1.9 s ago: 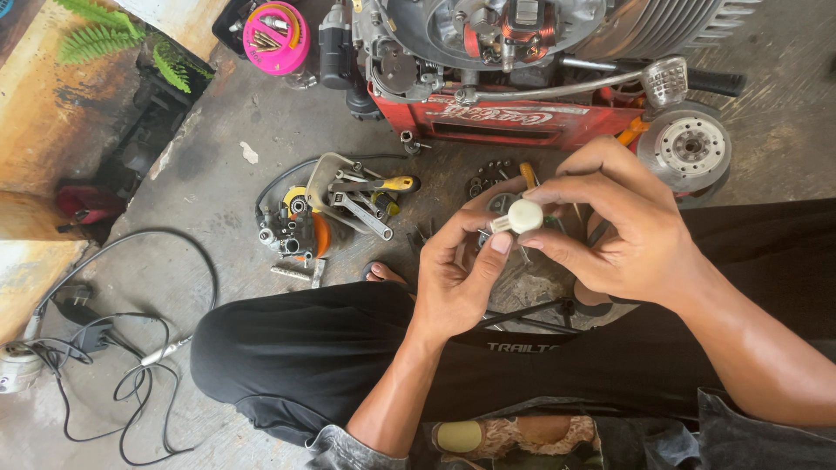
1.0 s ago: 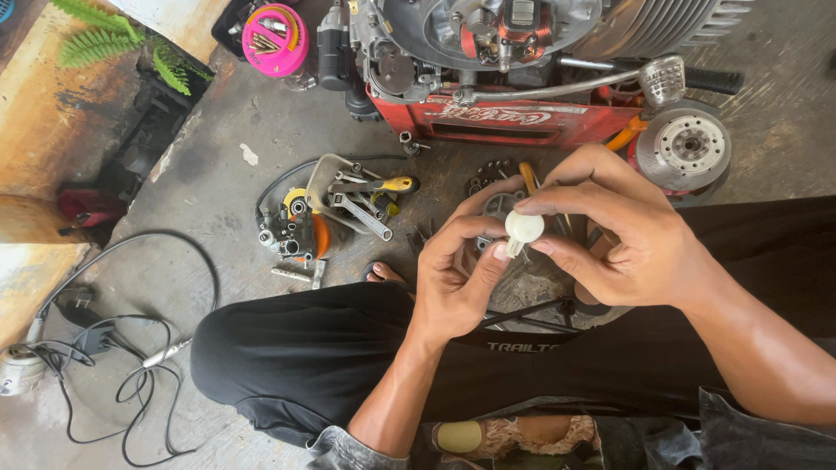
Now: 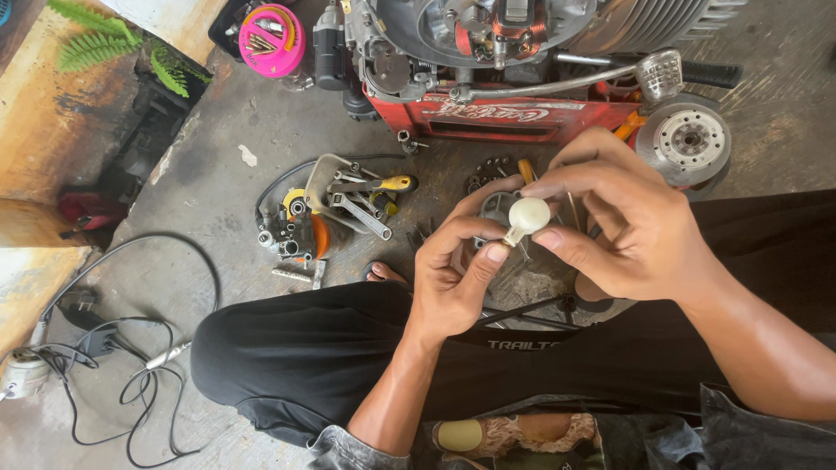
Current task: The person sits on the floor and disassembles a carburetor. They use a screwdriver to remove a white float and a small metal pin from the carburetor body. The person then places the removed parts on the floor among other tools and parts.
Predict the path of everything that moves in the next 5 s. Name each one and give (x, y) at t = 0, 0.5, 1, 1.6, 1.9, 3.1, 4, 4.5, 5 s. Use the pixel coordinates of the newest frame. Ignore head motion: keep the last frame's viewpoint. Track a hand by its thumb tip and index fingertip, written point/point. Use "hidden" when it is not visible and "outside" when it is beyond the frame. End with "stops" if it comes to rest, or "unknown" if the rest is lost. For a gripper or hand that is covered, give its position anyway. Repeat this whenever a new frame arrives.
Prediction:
white plastic float: hidden hidden (573, 160) (509, 211) (504, 216) (486, 168) (492, 154) (502, 164) (500, 167)
grey metal carburetor body: (496, 215) (473, 210) (453, 197) (451, 200) (448, 203) (389, 186) (396, 177) (401, 177) (406, 172)
thin brass rod: (572, 209) (539, 202) hidden hidden hidden hidden hidden hidden hidden
small brass needle valve: (507, 243) (515, 219) (486, 199) (486, 200) (490, 204) hidden hidden hidden hidden
left hand: (500, 247)/(509, 243) (510, 225)/(513, 211) (484, 209)/(483, 199) (482, 211)/(482, 198) (484, 211)/(483, 200) (415, 194)/(414, 182) (422, 186)/(422, 176) stops
right hand: (547, 236)/(532, 192) (554, 172)/(526, 185) (568, 164)/(547, 147) (507, 201)/(501, 193) (502, 208)/(497, 192) (499, 174)/(502, 171) (505, 163)/(502, 163) (516, 179)/(512, 169) (512, 183)/(509, 168)

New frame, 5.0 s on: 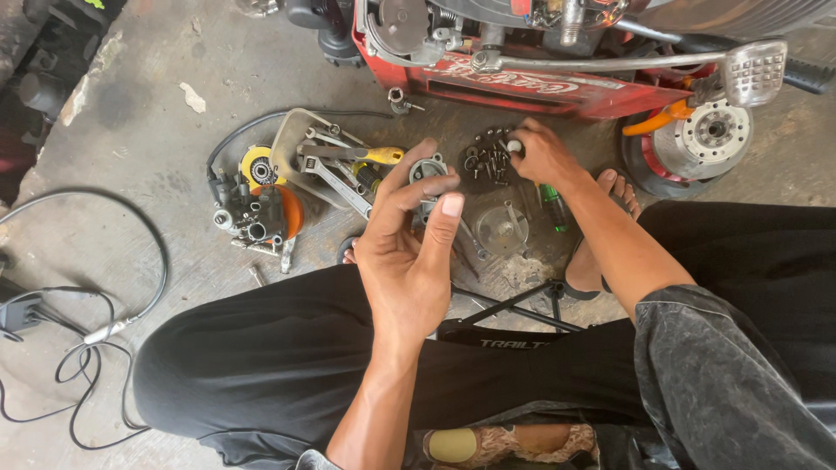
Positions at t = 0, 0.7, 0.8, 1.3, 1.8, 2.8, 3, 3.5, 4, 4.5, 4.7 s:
white plastic float: (513, 146) (519, 162) stops
grey metal carburetor body: (428, 183) (448, 215) (450, 229) (483, 305) (530, 295) (527, 287) (529, 289) (543, 295) (534, 285) stops
thin brass rod: hidden hidden hidden (566, 210) (612, 267) (561, 313) (558, 312) (562, 309) (555, 312) (547, 322) (544, 320)
small silver hinge pin: hidden (411, 224) (411, 240) (448, 308) (501, 304) (494, 287) (495, 299) hidden hidden hidden hidden
left hand: (453, 199)/(455, 185) (429, 248)/(465, 194) (452, 278)/(469, 206) (485, 342)/(445, 291) (524, 348)/(529, 294) (531, 323)/(522, 291) (529, 335)/(526, 289) (497, 329)/(509, 308) (487, 312)/(502, 299) (481, 321)/(491, 303) (477, 311)/(491, 301)
right hand: (512, 155)/(510, 136) (522, 142)/(515, 140) (524, 148)/(521, 151) (571, 211)/(576, 177) (647, 273)/(670, 254) (590, 335)/(618, 340) (581, 329)/(609, 335) (586, 324)/(612, 324) (575, 327)/(609, 331) (568, 338)/(602, 341) (566, 335)/(601, 339)

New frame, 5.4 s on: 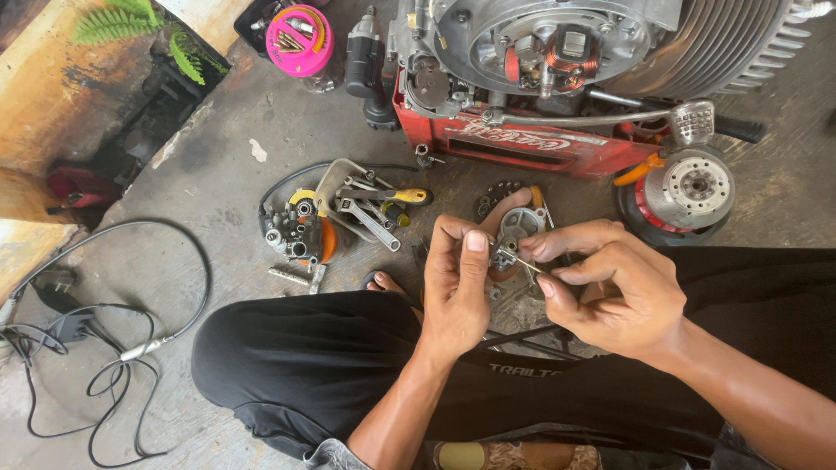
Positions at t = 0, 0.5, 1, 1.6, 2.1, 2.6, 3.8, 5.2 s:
grey metal carburetor body: (517, 235) (517, 235) (513, 235) (514, 234) (516, 235) (516, 232) (516, 234) (502, 260)
thin brass rod: (529, 265) (529, 266) (528, 267) (536, 267) (544, 271) (547, 267) (534, 263) (520, 281)
left hand: (476, 238)/(481, 254) (488, 244)/(482, 253) (487, 247)/(483, 253) (490, 247)/(489, 253) (492, 248)/(488, 254) (492, 246)/(493, 256) (493, 243)/(504, 245) (462, 258)/(479, 258)
right hand: (544, 275)/(571, 284) (541, 278)/(556, 273) (538, 275)/(551, 263) (540, 272)/(551, 260) (543, 273)/(552, 263) (546, 270)/(554, 259) (544, 266)/(555, 267) (531, 288)/(543, 292)

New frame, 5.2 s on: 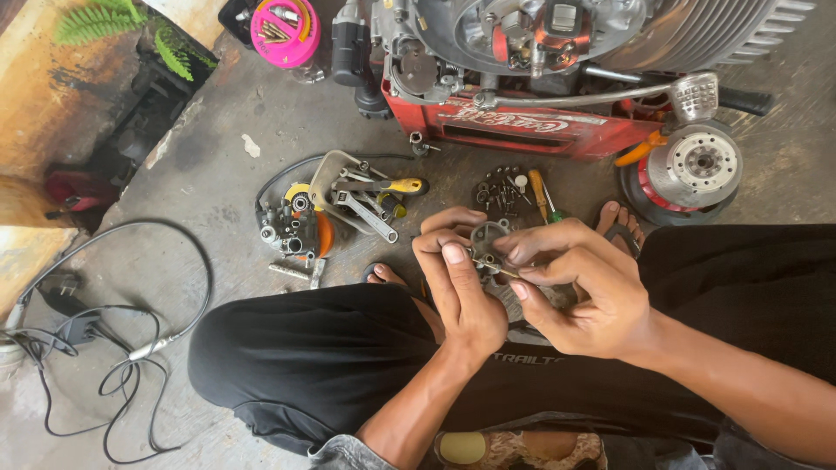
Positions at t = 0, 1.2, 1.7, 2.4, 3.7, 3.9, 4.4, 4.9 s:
grey metal carburetor body: (490, 252) (516, 283) (521, 287) (524, 290) (521, 296) stops
thin brass rod: (509, 273) (533, 251) (522, 259) (519, 271) (519, 273) stops
left hand: (448, 252)/(467, 250) (476, 231)/(487, 246) (480, 231)/(492, 249) (483, 232)/(495, 247) (482, 232)/(494, 249) (483, 231)/(493, 248) (483, 231)/(493, 248) (489, 231)/(496, 250)
right hand: (521, 280)/(535, 284) (539, 254)/(531, 233) (532, 255)/(511, 236) (529, 257)/(506, 248) (533, 266)/(509, 253) (532, 266)/(514, 255) (533, 260)/(520, 262) (535, 254)/(526, 264)

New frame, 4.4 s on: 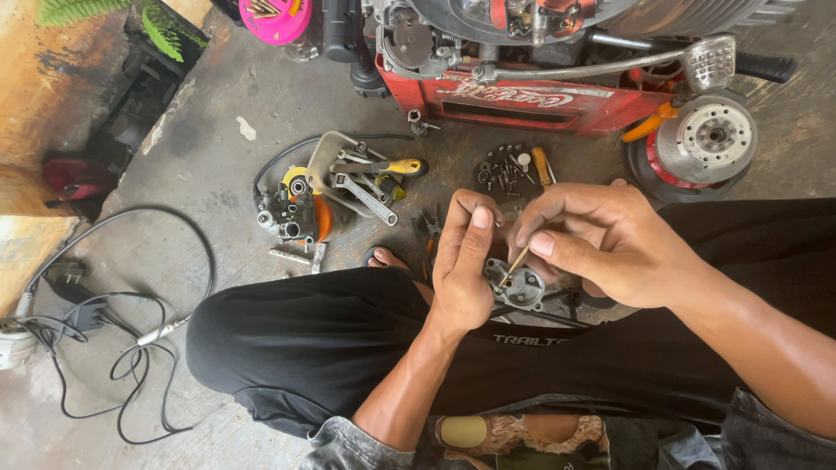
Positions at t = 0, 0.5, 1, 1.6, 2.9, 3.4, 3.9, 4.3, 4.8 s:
grey metal carburetor body: (517, 286) (517, 287) (516, 288) (517, 289) (512, 243) (514, 252) (520, 265) (517, 249) (456, 206)
thin brass rod: (516, 264) (517, 262) (516, 263) (515, 263) (529, 217) (529, 220) hidden hidden hidden
small silver hinge pin: hidden hidden hidden hidden hidden hidden (511, 217) (516, 197) hidden
left hand: (482, 213)/(492, 231) (488, 213)/(496, 233) (485, 212)/(496, 233) (487, 213)/(498, 231) (470, 199)/(487, 215) (477, 201)/(491, 216) (495, 210)/(503, 228) (495, 200)/(503, 212) (409, 165)/(451, 178)
right hand: (534, 244)/(521, 246) (537, 238)/(527, 248) (534, 239)/(525, 249) (533, 233)/(528, 251) (565, 215)/(562, 203) (559, 211)/(551, 196) (543, 204)/(525, 199) (525, 201)/(525, 197) (525, 169)/(523, 164)

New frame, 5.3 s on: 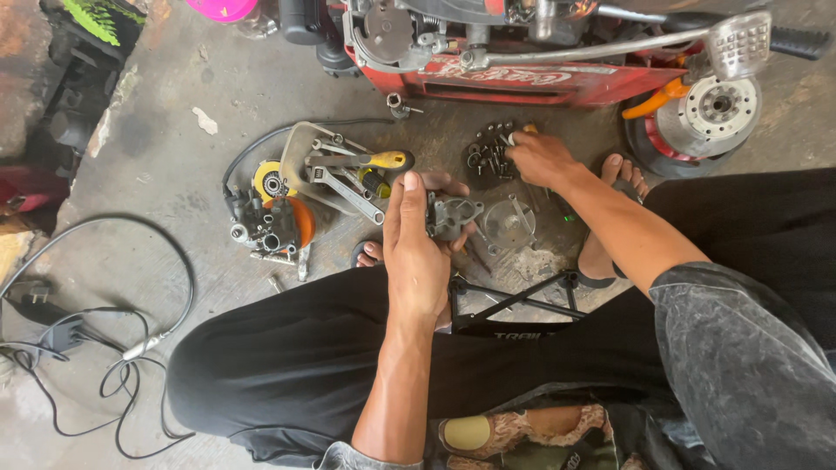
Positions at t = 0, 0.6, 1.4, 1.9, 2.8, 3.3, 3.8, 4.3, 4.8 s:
grey metal carburetor body: (452, 215) (465, 223) (496, 207) (498, 176) (491, 173) stops
left hand: (405, 179)/(446, 182) (416, 186)/(461, 205) (469, 174)/(486, 173) (480, 152)/(480, 151) (488, 182)/(480, 171) (494, 187)/(479, 171) (492, 190)/(478, 177) (483, 184)/(473, 180) (482, 181)/(471, 178)
right hand: (519, 164)/(516, 162) (503, 150)/(484, 143) (512, 215)/(502, 197) (512, 174)/(502, 165) (507, 173)/(503, 168) (508, 176)/(502, 164) (531, 154)/(528, 140) (519, 150)/(513, 143) (507, 156)/(507, 143)

